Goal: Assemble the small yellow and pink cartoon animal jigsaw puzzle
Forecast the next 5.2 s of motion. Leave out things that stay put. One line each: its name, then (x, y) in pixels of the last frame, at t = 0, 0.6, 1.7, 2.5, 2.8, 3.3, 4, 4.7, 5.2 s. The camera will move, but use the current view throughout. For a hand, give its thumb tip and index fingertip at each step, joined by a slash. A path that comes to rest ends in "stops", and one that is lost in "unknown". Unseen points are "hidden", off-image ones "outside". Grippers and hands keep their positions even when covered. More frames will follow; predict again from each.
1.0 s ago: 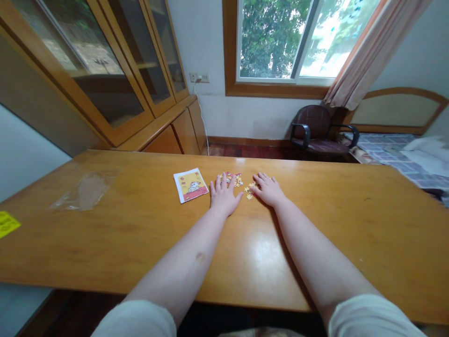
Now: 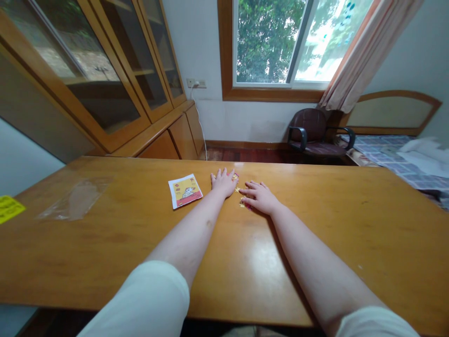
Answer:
group of yellow puzzle pieces: (246, 195) (247, 197) (230, 205) (238, 208) stops
group of pink puzzle pieces: (247, 203) (250, 204) (234, 218) (239, 217) (237, 217) (236, 219) (237, 225) (235, 227) (231, 233)
left hand: (238, 179)/(234, 170) (241, 184)/(237, 172) (231, 186)/(235, 180) (229, 203)/(234, 195) (222, 203)/(230, 195) (217, 230)/(217, 232) (228, 224)/(233, 227) (225, 222)/(228, 227) (224, 221)/(227, 226)
right hand: (242, 200)/(240, 191) (247, 190)/(246, 183) (228, 211)/(228, 198) (257, 202)/(249, 201) (258, 201)/(252, 202) (266, 223)/(269, 228) (255, 225)/(244, 219) (244, 220)/(241, 215) (248, 232)/(236, 231)

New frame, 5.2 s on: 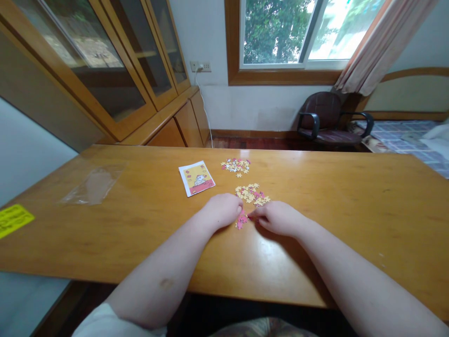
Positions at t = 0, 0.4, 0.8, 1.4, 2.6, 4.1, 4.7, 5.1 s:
left hand: (237, 208)/(239, 212) (240, 207)/(250, 200) (239, 206)/(250, 199) (228, 195)/(230, 192) (236, 200)/(243, 194) (238, 201)/(244, 194) (239, 202)/(244, 203) (239, 200)/(242, 202)
right hand: (261, 218)/(249, 217) (266, 199)/(259, 194) (276, 195)/(268, 190) (276, 210)/(270, 205) (254, 204)/(254, 190) (252, 209)/(247, 196) (259, 199)/(254, 193) (260, 206)/(257, 206)

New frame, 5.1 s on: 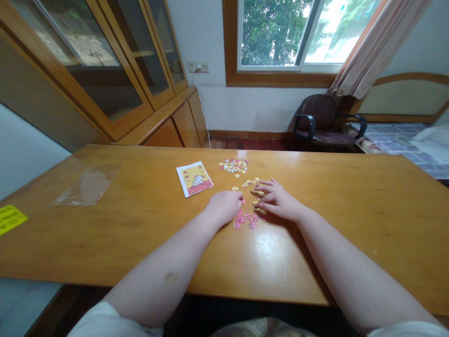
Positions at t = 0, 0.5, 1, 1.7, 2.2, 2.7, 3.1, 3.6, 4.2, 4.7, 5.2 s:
group of yellow puzzle pieces: (253, 188) (253, 187) (252, 183) (252, 184) (251, 185) (251, 185) (255, 182) (264, 183) stops
left hand: (237, 201)/(240, 203) (230, 199)/(235, 196) (229, 195)/(233, 185) (236, 195)/(243, 191) (235, 194)/(240, 187) (233, 196)/(233, 201) (232, 196)/(237, 192) (234, 194)/(240, 191) (230, 185)/(235, 187) (226, 190)/(230, 193) (234, 184)/(239, 186)
right hand: (258, 206)/(255, 207) (264, 191)/(261, 197) (263, 190)/(259, 186) (255, 196)/(254, 179) (246, 197)/(247, 176) (252, 197)/(247, 193) (251, 193)/(247, 184) (275, 172)/(265, 174) (256, 193)/(253, 194) (262, 181)/(260, 186) (255, 192)/(252, 191)

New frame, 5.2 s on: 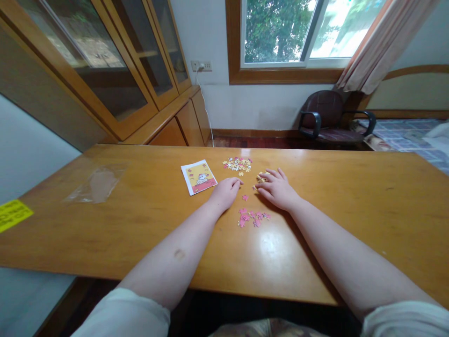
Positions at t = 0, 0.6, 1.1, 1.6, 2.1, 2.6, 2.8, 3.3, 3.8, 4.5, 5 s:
group of pink puzzle pieces: (253, 218) (253, 218) (253, 218) (250, 213) (246, 206) (249, 207) (249, 208) (249, 207) (249, 208) (249, 210) (246, 207)
left hand: (238, 182)/(243, 185) (235, 181)/(238, 187) (245, 201)/(234, 199) (241, 217)/(244, 207) (268, 243)/(265, 241) (269, 273)/(264, 266) (263, 261)/(259, 256) (262, 246)/(264, 231) (269, 257)/(266, 230) (266, 258)/(264, 234) (263, 246)/(251, 223)
right hand: (259, 190)/(256, 189) (262, 197)/(257, 197) (264, 207)/(261, 205) (261, 216)/(256, 213) (261, 213)/(258, 209) (260, 212)/(262, 211) (259, 211)/(261, 210) (259, 210)/(260, 210) (262, 208)/(262, 209) (259, 216)/(259, 217) (256, 218)/(249, 212)

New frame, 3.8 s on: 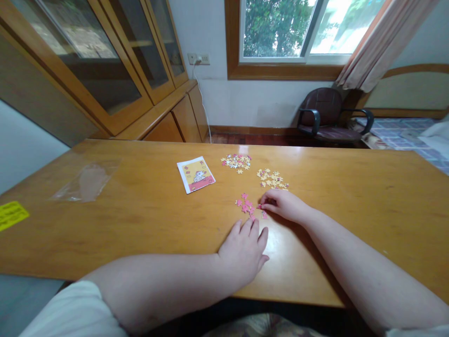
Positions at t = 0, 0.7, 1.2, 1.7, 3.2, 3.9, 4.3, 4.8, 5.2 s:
left hand: (269, 256)/(266, 229) (267, 258)/(264, 234) (264, 246)/(250, 222) (263, 247)/(251, 222) (252, 225)/(251, 215) (247, 236)/(248, 224) (248, 236)/(247, 234) (233, 197)/(235, 198) (234, 198)/(235, 200)
right hand: (262, 207)/(262, 207) (259, 214)/(259, 216) (257, 216)/(249, 211) (252, 218)/(244, 208) (262, 215)/(255, 219) (258, 207)/(254, 208) (261, 198)/(259, 200) (258, 206)/(254, 207) (251, 232)/(242, 223)

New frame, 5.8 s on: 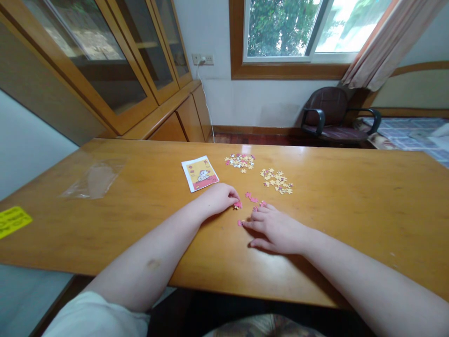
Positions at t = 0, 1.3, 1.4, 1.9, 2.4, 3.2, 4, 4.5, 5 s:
pink puzzle piece: (238, 205) (241, 218) stops
left hand: (237, 201)/(238, 203) (237, 218)/(239, 212) (237, 217)/(239, 212) (239, 216)/(238, 214) (238, 239)/(242, 222) (236, 234)/(242, 221) (233, 239)/(241, 220) (232, 223)/(241, 221) (239, 221)/(241, 220)
right hand: (250, 247)/(240, 225) (251, 247)/(244, 231) (251, 247)/(244, 231) (251, 246)/(245, 230) (252, 251)/(246, 233) (276, 200)/(277, 205) (271, 210)/(269, 213) (260, 231)/(256, 226) (255, 247)/(245, 229)

